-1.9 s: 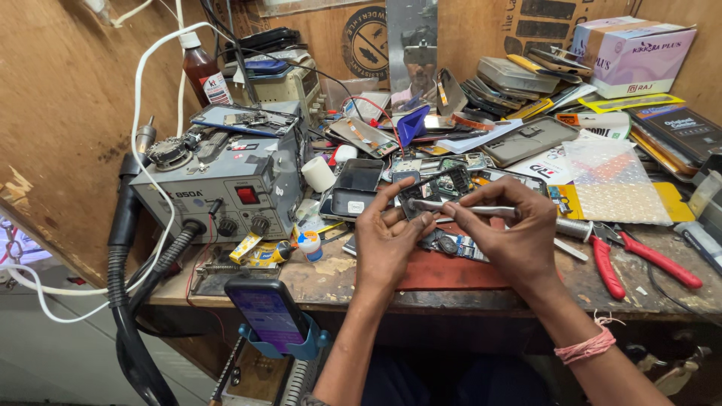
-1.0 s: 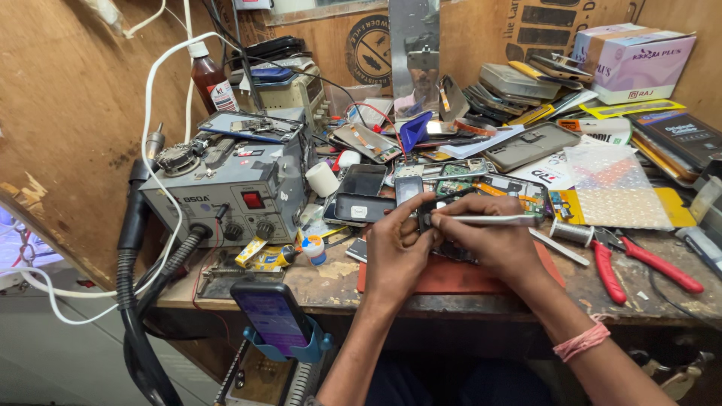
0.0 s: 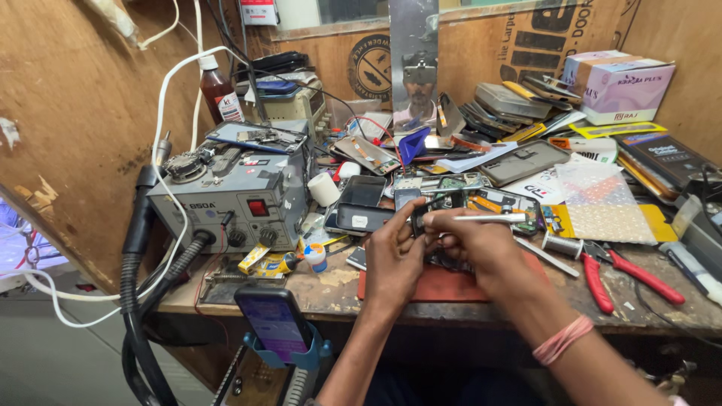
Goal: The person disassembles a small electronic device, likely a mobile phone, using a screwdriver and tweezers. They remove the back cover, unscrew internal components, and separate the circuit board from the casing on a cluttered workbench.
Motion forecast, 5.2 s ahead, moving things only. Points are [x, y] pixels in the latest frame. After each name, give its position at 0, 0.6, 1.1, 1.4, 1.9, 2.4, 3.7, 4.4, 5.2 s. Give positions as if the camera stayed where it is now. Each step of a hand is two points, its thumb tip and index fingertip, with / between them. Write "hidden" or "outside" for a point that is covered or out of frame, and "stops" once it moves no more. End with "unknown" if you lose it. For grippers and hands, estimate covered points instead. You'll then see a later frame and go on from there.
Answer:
black phone housing frame: [439, 208] [443, 210] [445, 210] [441, 210] [439, 213] [458, 205] [430, 211] stops
silver metal blade tool: [474, 219] [479, 224] [477, 220] [511, 218] [522, 228] [487, 241] [488, 231] [459, 238] [453, 243]
left hand: [424, 236]/[423, 198] [428, 238]/[429, 200] [428, 236]/[428, 200] [427, 232]/[420, 195] [408, 215]/[420, 216] [365, 207]/[368, 186] [416, 221]/[399, 185] [419, 226]/[411, 196] [421, 226]/[420, 201]
right hand: [429, 221]/[424, 222] [432, 221]/[427, 218] [429, 224]/[432, 221] [461, 206]/[463, 208] [493, 189]/[494, 182] [477, 212]/[473, 191] [481, 209]/[449, 206] [430, 231]/[431, 214] [428, 227]/[431, 219]

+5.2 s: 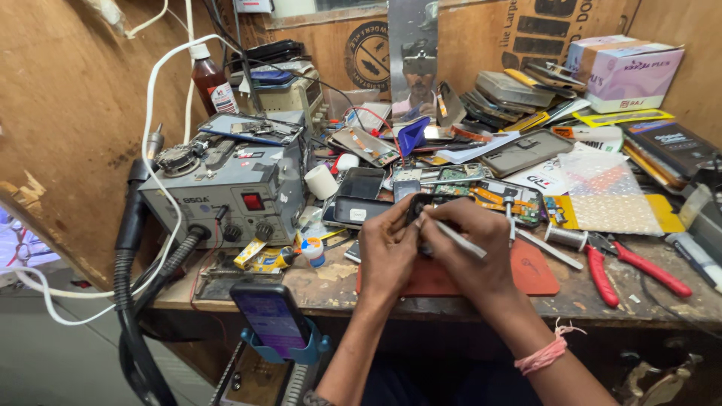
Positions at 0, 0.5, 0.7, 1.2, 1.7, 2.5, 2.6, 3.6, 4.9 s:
black phone housing frame: [430, 206] [433, 204] [431, 203] [420, 208] [428, 210] [412, 199] [412, 198] [402, 197] [404, 201]
silver metal blade tool: [453, 235] [447, 246] [470, 214] [447, 228] [461, 231] [418, 216] [418, 214] [412, 214] [422, 217]
left hand: [421, 218]/[419, 192] [419, 219]/[421, 192] [418, 218]/[418, 189] [413, 221]/[413, 192] [424, 222]/[416, 194] [401, 208]/[397, 182] [400, 207]/[396, 182] [395, 205]/[387, 179] [396, 210]/[389, 182]
right hand: [427, 219]/[431, 210] [434, 242]/[423, 220] [430, 204]/[427, 203] [421, 224]/[417, 207] [435, 226]/[429, 215] [418, 234]/[406, 202] [422, 232]/[407, 203] [431, 233]/[405, 201] [427, 220]/[422, 200]

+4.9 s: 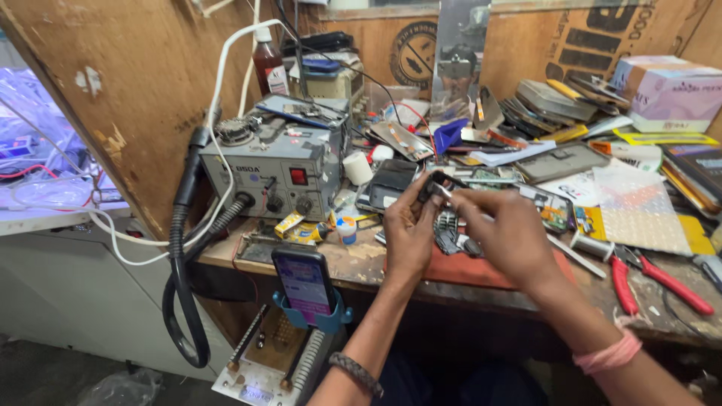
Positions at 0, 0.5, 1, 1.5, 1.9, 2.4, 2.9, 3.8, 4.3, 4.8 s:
black phone housing frame: [448, 188] [447, 186] [451, 185] [443, 185] [424, 182] [455, 177] [458, 182] stops
silver metal blade tool: [464, 205] [462, 206] [452, 202] [487, 200] [452, 247] [481, 202] [462, 198] [465, 201] [499, 182] [494, 197]
left hand: [439, 196]/[435, 169] [435, 195]/[429, 167] [438, 194]/[432, 167] [439, 189]/[437, 168] [424, 178]/[424, 168] [448, 182]/[441, 164] [449, 190]/[442, 161] [454, 187]/[451, 165] [455, 188]/[451, 169] [457, 192]/[450, 167]
right hand: [469, 207]/[465, 190] [457, 199]/[442, 195] [449, 213]/[449, 190] [495, 186]/[463, 198] [448, 213]/[428, 251] [475, 195]/[469, 195] [457, 201]/[447, 180] [466, 209]/[454, 191] [487, 175]/[485, 183] [469, 188]/[466, 179]

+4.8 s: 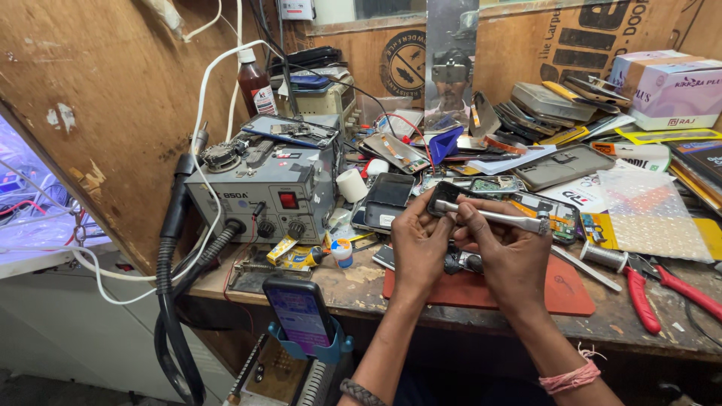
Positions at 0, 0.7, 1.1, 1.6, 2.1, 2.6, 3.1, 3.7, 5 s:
black phone housing frame: [458, 202] [456, 204] [459, 206] [463, 203] [460, 202] [465, 205] [443, 205] [430, 215] [460, 206]
silver metal blade tool: [493, 217] [493, 220] [494, 220] [495, 228] [498, 222] [480, 240] [494, 224] [494, 226] [499, 227]
left hand: [454, 211]/[445, 184] [449, 217]/[442, 185] [454, 216]/[445, 186] [462, 218]/[450, 185] [464, 213]/[452, 182] [455, 215]/[447, 184] [437, 205]/[428, 193] [414, 205]/[407, 202] [451, 211]/[447, 197]
right hand: [466, 209]/[463, 198] [464, 214]/[461, 208] [465, 216]/[462, 210] [465, 217]/[466, 208] [470, 216]/[470, 199] [454, 229]/[455, 218] [467, 215]/[468, 202] [467, 214]/[467, 204] [472, 216]/[465, 209]

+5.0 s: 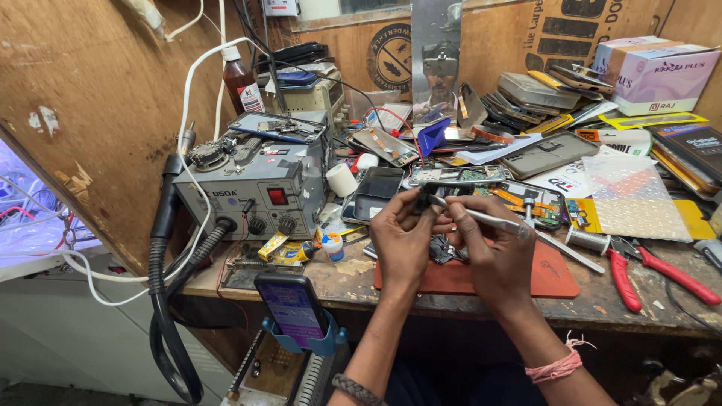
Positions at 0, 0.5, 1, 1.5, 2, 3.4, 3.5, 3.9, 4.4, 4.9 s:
silver metal blade tool: [482, 217] [480, 212] [487, 200] [491, 205] [479, 206] [474, 213] [479, 211] [481, 210] [483, 210] [491, 203]
left hand: [436, 203]/[431, 189] [441, 203]/[433, 186] [444, 213]/[438, 188] [445, 213]/[440, 188] [442, 206]/[440, 189] [441, 207]/[434, 188] [443, 206]/[436, 189] [445, 207]/[440, 191] [443, 206]/[436, 184] [448, 207]/[446, 188]
right hand: [455, 206]/[448, 201] [455, 203]/[450, 194] [473, 192]/[459, 202] [466, 202]/[465, 202] [452, 204]/[449, 194] [445, 210]/[442, 200] [452, 206]/[448, 194] [453, 206]/[449, 194] [456, 204]/[450, 197] [468, 201]/[462, 199]

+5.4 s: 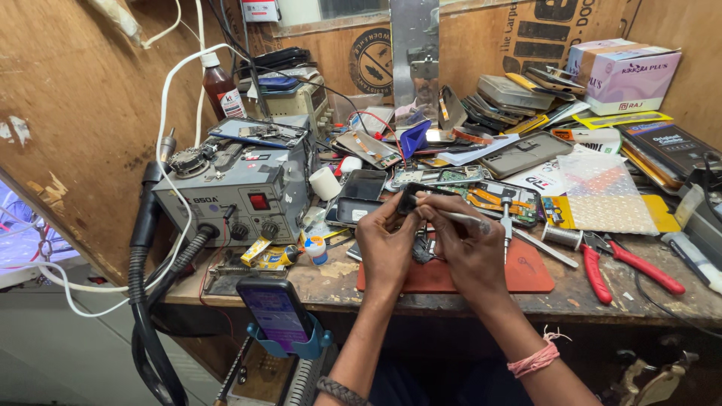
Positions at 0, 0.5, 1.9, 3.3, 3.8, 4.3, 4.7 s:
silver metal blade tool: [456, 217] [463, 204] [459, 210] hidden hidden [502, 187] [537, 203]
left hand: [421, 208]/[415, 187] [420, 207]/[416, 184] [423, 206]/[421, 193] [420, 204]/[415, 189] [422, 204]/[418, 193] [411, 201]/[403, 190] [390, 196]/[395, 188]
right hand: [424, 215]/[422, 198] [440, 201]/[433, 198] [429, 207]/[423, 197] [507, 299]/[477, 336] [540, 284]/[496, 323] [512, 173]/[487, 187] [528, 185]/[557, 180]

